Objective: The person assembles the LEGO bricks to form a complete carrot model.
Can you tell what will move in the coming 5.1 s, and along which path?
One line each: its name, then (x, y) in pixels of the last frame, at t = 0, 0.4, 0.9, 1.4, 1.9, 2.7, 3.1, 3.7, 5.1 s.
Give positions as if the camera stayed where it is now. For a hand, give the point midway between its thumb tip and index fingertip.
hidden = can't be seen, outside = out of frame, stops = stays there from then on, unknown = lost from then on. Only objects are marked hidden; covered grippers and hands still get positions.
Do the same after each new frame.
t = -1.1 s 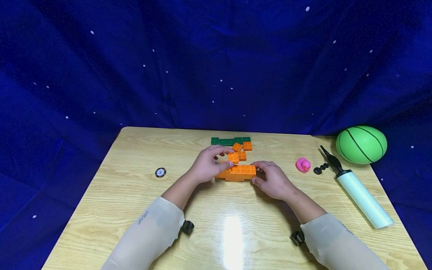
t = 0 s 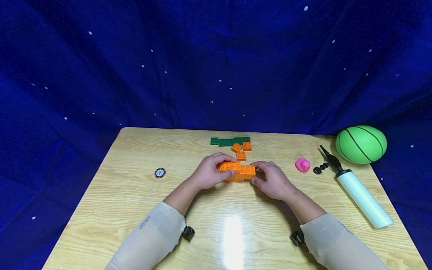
orange square brick: (241, 156) (241, 156) (241, 156) (241, 156) (241, 156) (241, 156) (241, 156) (242, 156) (249, 159)
left hand: (238, 165) (238, 165) (238, 166) (232, 166) (223, 168) stops
right hand: (253, 170) (252, 170) (253, 170) (253, 171) (254, 170) (250, 158) (246, 156) (243, 155) (250, 157)

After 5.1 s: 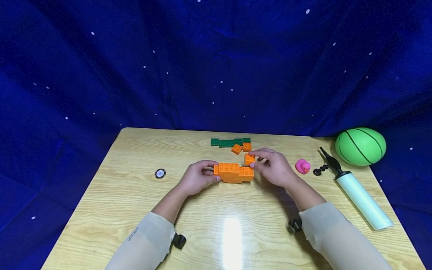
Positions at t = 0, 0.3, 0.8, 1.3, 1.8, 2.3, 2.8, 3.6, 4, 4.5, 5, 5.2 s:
orange square brick: (250, 160) (247, 163) (245, 168) stops
right hand: (250, 158) (248, 161) (245, 166) (245, 167) (244, 168) (244, 168) (245, 164) (250, 151) (249, 150) stops

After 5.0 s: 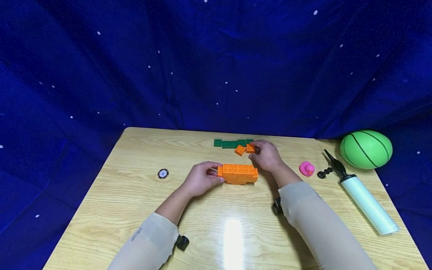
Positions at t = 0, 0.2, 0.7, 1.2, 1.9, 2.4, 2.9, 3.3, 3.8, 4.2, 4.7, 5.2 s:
orange square brick: (250, 149) (250, 150) (250, 150) (252, 151) (250, 155) (247, 161) (243, 165) (238, 165) (235, 166) stops
right hand: (251, 148) (252, 149) (252, 149) (253, 150) (252, 154) (248, 159) (243, 163) (239, 164) stops

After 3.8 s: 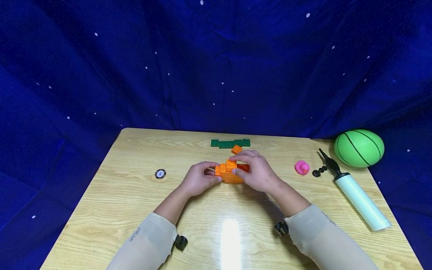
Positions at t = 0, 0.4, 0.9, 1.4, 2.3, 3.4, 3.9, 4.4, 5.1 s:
orange square brick: (237, 149) (237, 149) (237, 149) (237, 149) (237, 149) (237, 150) (237, 152) (243, 153) (245, 156)
right hand: (232, 164) (232, 164) (233, 164) (233, 164) (239, 151) (237, 150) (239, 151) (245, 151) (247, 154)

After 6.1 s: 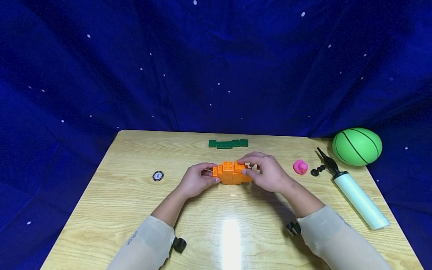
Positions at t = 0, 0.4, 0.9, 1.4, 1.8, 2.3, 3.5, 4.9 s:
right hand: (242, 164) (241, 166) (241, 166) (240, 167) (241, 167) (245, 154) (245, 142) (247, 146)

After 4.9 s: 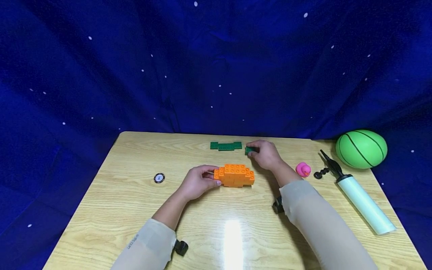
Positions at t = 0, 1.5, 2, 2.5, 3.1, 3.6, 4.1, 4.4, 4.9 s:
green square brick: (250, 150) (250, 158) (247, 164) (246, 168) stops
right hand: (249, 148) (250, 158) (247, 163) (246, 167) (245, 168) (245, 164) (247, 156) (248, 150) (245, 147)

